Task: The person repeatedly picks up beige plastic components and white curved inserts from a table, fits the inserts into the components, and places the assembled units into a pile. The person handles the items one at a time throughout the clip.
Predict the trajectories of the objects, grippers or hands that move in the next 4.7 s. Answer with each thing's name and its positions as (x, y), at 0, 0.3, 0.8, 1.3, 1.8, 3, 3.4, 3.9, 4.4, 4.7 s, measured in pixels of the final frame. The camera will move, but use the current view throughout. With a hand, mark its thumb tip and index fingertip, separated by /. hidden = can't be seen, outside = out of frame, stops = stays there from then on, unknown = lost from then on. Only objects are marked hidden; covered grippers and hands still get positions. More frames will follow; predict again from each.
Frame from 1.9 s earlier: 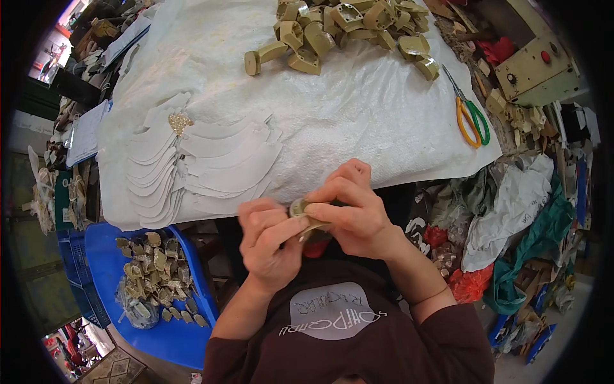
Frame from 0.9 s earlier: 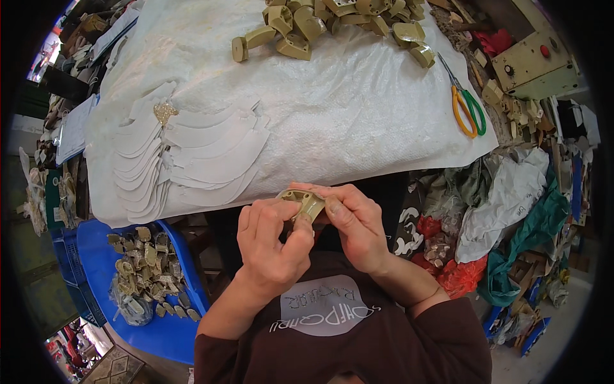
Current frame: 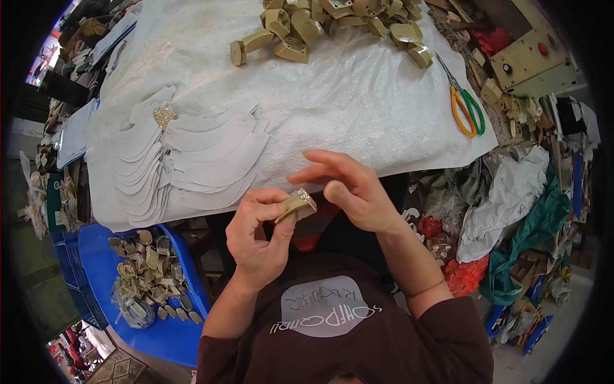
beige plastic heel block: (296, 205) (305, 201) (307, 201) (304, 215) (312, 229) (317, 202) (307, 210) (306, 204) (300, 195) (285, 199)
white curved strip with gold glitter face: (304, 197) (314, 209) (308, 193) (288, 211) (297, 217) (313, 199) (304, 195) (304, 184) (298, 175) (286, 178)
left hand: (297, 217)/(284, 213) (307, 206)/(295, 200) (306, 211)/(295, 206) (289, 215)/(291, 159) (278, 227)/(292, 167) (326, 223)/(284, 159) (297, 226)/(294, 183) (319, 211)/(292, 193) (306, 197)/(287, 187) (298, 204)/(269, 191)
right hand: (317, 191)/(300, 157) (308, 197)/(308, 188) (361, 196)/(319, 174) (309, 241)/(302, 180) (300, 200)/(297, 210) (315, 197)/(308, 174) (319, 183)/(315, 188) (325, 174)/(305, 180) (315, 181)/(299, 161) (293, 200)/(287, 167)

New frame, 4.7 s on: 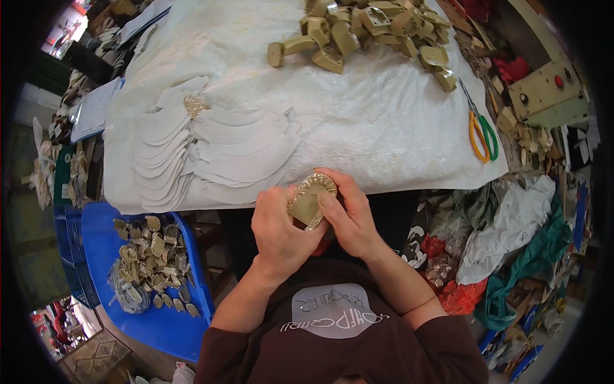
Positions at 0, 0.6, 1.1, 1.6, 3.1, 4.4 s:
beige plastic heel block: (444, 79) (444, 79) (444, 79) (444, 79) (360, 157) (330, 214)
white curved strip with gold glitter face: hidden (243, 165) (249, 162) (301, 165) (319, 86) (292, 189)
left hand: (320, 208)/(296, 192) (119, 257)/(105, 258) (222, 160)/(219, 135) (280, 166)/(302, 150) (315, 87)/(336, 101) (284, 200)/(311, 182)
right hand: (319, 203)/(316, 172) (283, 166)/(269, 154) (289, 160)/(284, 162) (355, 156)/(354, 138) (355, 170)/(368, 130) (338, 206)/(345, 200)

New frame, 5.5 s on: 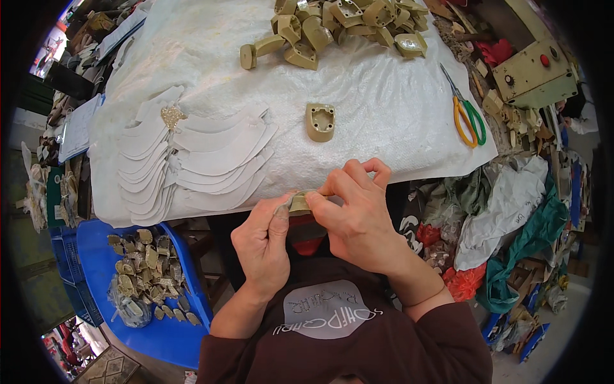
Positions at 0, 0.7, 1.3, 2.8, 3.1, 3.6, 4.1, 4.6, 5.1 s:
beige plastic heel block: (303, 202) (319, 215) (269, 201) (313, 211) (312, 204) (329, 213) (337, 204) (323, 223) (314, 215)
white curved strip with gold glitter face: (292, 201) (316, 225) (258, 187) (319, 203) (319, 214) (327, 226) (310, 205) (307, 200) (293, 194)
left hand: (283, 209)/(290, 195) (311, 212)/(301, 203) (276, 215)/(270, 217) (303, 216)/(293, 214) (309, 211)/(299, 203) (323, 215)/(310, 211) (321, 235)/(301, 181) (286, 222)/(294, 169) (287, 208)/(275, 165)
right hand: (324, 219)/(314, 208) (319, 222)/(311, 207) (311, 239)/(310, 206) (319, 199)/(308, 170) (318, 202)/(317, 191) (322, 227)/(328, 213) (328, 224)/(328, 165) (320, 189)/(301, 188) (320, 215)/(289, 187)

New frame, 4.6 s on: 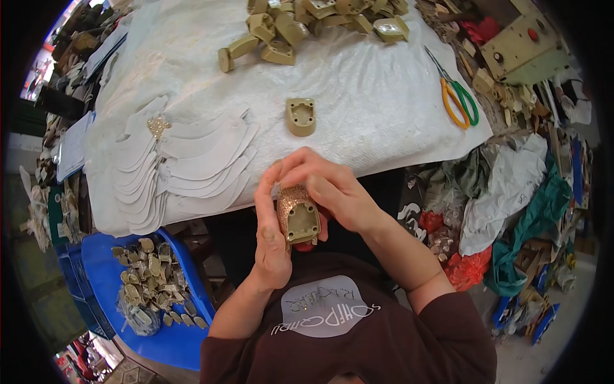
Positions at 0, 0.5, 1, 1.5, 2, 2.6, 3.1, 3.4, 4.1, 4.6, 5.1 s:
beige plastic heel block: (299, 219) (289, 212) (279, 197) (280, 206) (299, 186) (296, 203) (303, 196) (297, 198) hidden hidden hidden
white curved strip with gold glitter face: (291, 197) (276, 191) (266, 178) (271, 185) (302, 174) (289, 188) (296, 177) (293, 178) hidden hidden hidden
white curved strip with gold glitter face: hidden hidden hidden hidden hidden hidden hidden hidden (202, 162) (209, 145) (235, 169)
left hand: (268, 221)/(278, 167) (271, 206)/(258, 164) (246, 195)/(262, 160) (245, 193)/(273, 172) (310, 213)/(261, 162) (298, 219)/(283, 185) (314, 202)/(290, 191) (308, 203)/(284, 192) (125, 282)/(109, 284) (224, 187)/(219, 161) (232, 178)/(250, 154)
right hand: (302, 184)/(285, 185) (304, 210)/(272, 185) (298, 196)/(277, 167) (302, 213)/(290, 197) (298, 198)/(293, 161) (302, 177)/(301, 182) (310, 167)/(294, 164) (305, 179)/(293, 167) (238, 157)/(223, 147) (239, 127)/(239, 128) (281, 151)/(282, 131)

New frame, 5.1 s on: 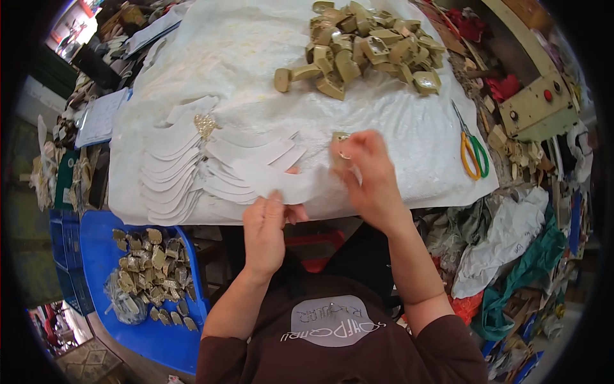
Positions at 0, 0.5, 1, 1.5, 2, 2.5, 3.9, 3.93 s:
beige plastic heel block: (342, 151) (367, 159) (336, 222) (331, 221) (323, 209) (323, 207) (330, 231) (331, 230)
white curved strip with gold glitter face: (280, 183) (282, 192) (303, 203) (301, 207) (299, 207) (313, 208) (345, 217) (346, 217)
left hand: (278, 191)/(295, 173) (271, 199)/(288, 173) (295, 214)/(318, 193) (300, 218)/(316, 196) (291, 212)/(297, 198) (312, 219)/(317, 202) (323, 240)/(324, 239) (324, 239)/(326, 238)
right hand: (325, 176)/(331, 159) (370, 166)/(377, 145) (342, 218)/(356, 210) (337, 219)/(349, 211) (338, 220)/(334, 208) (341, 219)/(333, 204) (370, 214)/(347, 212) (368, 215)/(345, 212)

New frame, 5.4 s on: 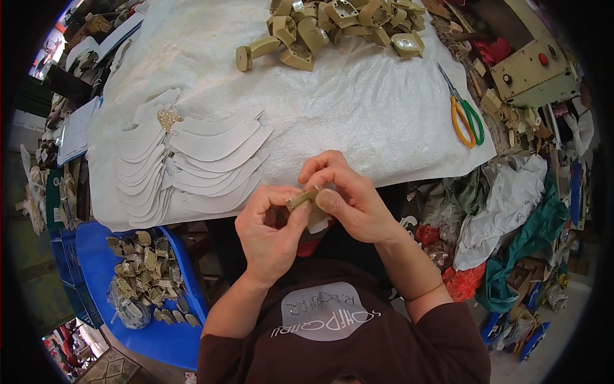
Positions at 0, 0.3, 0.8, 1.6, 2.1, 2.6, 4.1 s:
beige plastic heel block: (306, 202) (312, 208) (319, 193) (312, 230) (289, 207) (295, 196) (301, 199)
white curved strip with gold glitter face: (318, 219) (321, 223) (304, 192) (297, 216) (279, 194) (290, 190) (298, 179)
left hand: (305, 204)/(295, 201) (316, 211)/(303, 203) (309, 238)/(300, 190) (289, 224)/(291, 167) (277, 205)/(263, 166) (314, 218)/(267, 160) (310, 201)/(290, 187)
right hand: (310, 200)/(312, 189) (318, 204)/(322, 197) (321, 220)/(321, 157) (299, 208)/(290, 209) (307, 209)/(283, 178) (304, 205)/(301, 180) (307, 185)/(300, 166)

